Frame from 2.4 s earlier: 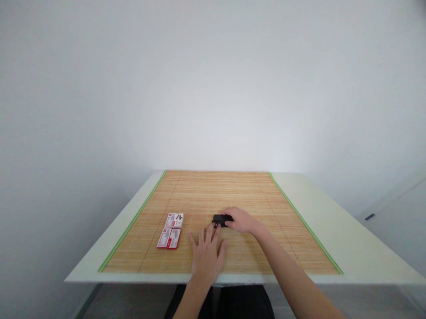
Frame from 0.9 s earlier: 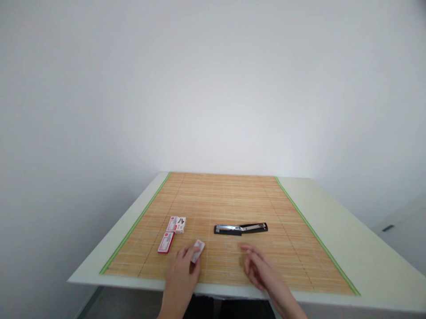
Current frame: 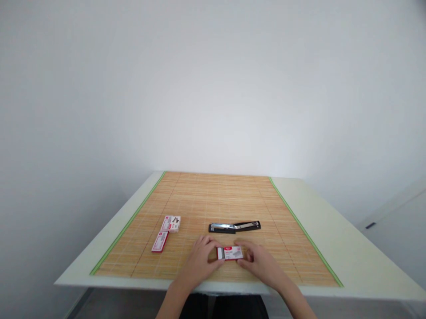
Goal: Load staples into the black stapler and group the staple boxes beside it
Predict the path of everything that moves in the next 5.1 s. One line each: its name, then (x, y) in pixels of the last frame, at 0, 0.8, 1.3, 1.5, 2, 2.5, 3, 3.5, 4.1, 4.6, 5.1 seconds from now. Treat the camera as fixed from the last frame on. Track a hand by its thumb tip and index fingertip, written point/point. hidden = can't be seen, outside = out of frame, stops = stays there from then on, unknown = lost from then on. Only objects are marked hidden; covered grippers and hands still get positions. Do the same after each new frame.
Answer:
black stapler: (234, 227) (234, 227) (234, 227) (234, 227) (234, 227) (234, 227) (234, 227) (234, 228) (234, 240) stops
red and white staple box: (230, 253) (223, 250) (213, 252) (213, 253) (221, 251) (222, 253) (229, 253) stops
strip of metal staples: hidden hidden hidden hidden (235, 247) (232, 250) (232, 250) (231, 250) (228, 239) stops
left hand: (222, 262)/(224, 249) (217, 260)/(218, 248) (216, 260)/(217, 248) (217, 260)/(217, 247) (217, 259)/(217, 248) (218, 259)/(216, 251) (228, 266)/(228, 249) (215, 237)/(213, 223) (221, 249)/(219, 240) stops
right hand: (242, 260)/(238, 244) (228, 256)/(223, 250) unknown

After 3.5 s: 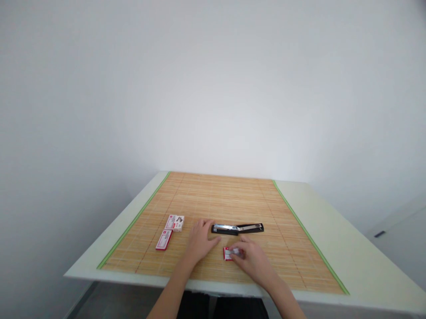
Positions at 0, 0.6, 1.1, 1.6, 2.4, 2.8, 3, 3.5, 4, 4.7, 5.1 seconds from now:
black stapler: (237, 229) (236, 241) (235, 241) (234, 242) (242, 242) (227, 240) (223, 239) (230, 240) (233, 242) (239, 241) (231, 240)
strip of metal staples: (234, 251) (230, 239) (228, 240) (228, 240) (229, 241) hidden hidden hidden hidden hidden hidden
left hand: (217, 237)/(215, 223) (223, 250)/(222, 241) (223, 248)/(222, 240) (223, 249)/(222, 240) (223, 249)/(222, 240) (223, 249)/(222, 241) (223, 249)/(222, 241) (223, 250)/(222, 240) (223, 252)/(226, 244) (224, 252)/(226, 245) (223, 251)/(224, 240)
right hand: (234, 255)/(230, 251) (233, 241)/(230, 241) (231, 241)/(229, 242) (235, 240)/(235, 243) (271, 240)/(266, 231) (229, 238)/(229, 233) (223, 244)/(220, 238) (231, 236)/(229, 231) (236, 236)/(234, 230) (255, 232)/(252, 225) (233, 237)/(231, 232)

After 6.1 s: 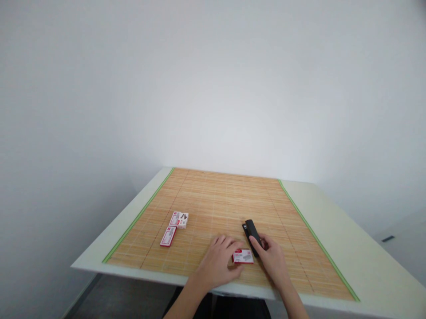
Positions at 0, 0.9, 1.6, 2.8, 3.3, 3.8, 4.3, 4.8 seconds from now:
black stapler: (252, 237) (241, 243) stops
red and white staple box: (243, 256) (233, 249) (233, 251) (233, 251) hidden hidden hidden hidden
red and white staple box: (175, 219) (175, 219) (175, 219) (222, 234) (232, 248) stops
red and white staple box: (168, 236) (168, 236) (168, 236) (168, 236) (168, 236) (168, 236) (181, 236) (195, 235)
left hand: (242, 271)/(246, 248) (232, 264)/(236, 239) (222, 252)/(219, 231) (226, 245)/(221, 224) (235, 269)/(234, 241) (237, 269)/(236, 244) (190, 248)/(189, 222) (197, 245)/(197, 226)
right hand: (253, 238)/(253, 239) (245, 249)/(242, 246) (248, 248)/(243, 244) (250, 248)/(245, 245) (250, 249)/(244, 245) (249, 251)/(244, 247) (253, 248)/(247, 244) (249, 250)/(245, 246)

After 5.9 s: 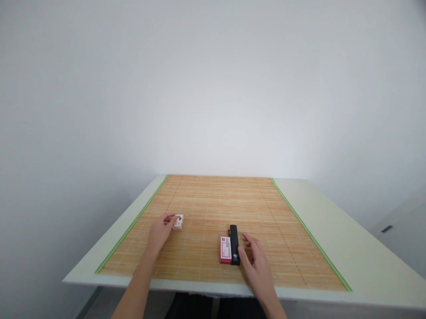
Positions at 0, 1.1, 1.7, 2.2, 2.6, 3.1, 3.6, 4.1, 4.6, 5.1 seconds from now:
black stapler: (234, 245) (234, 245) (234, 245) (234, 245) (234, 245) (236, 244) (261, 244) (284, 238) stops
red and white staple box: (226, 249) (226, 249) (226, 249) (226, 249) (226, 249) (227, 249) (253, 249) (277, 243) stops
small white box with a picture: (178, 222) (225, 230) (225, 230) (225, 230) (225, 230) (225, 230) (248, 231) (270, 227) stops
left hand: (177, 215)/(176, 214) (223, 225)/(224, 228) (225, 237)/(224, 230) (220, 239)/(221, 232) (228, 265)/(223, 233) (226, 267)/(225, 235) (255, 269)/(249, 236) (280, 258)/(272, 233) (278, 262)/(273, 233) (277, 258)/(273, 234)
right hand: (243, 248)/(244, 235) (231, 263)/(236, 239) (232, 263)/(236, 239) (232, 264)/(235, 239) (234, 263)/(237, 237) (234, 264)/(236, 238) (260, 265)/(257, 242) (287, 261)/(283, 238) (290, 261)/(285, 238) (296, 263)/(286, 238)

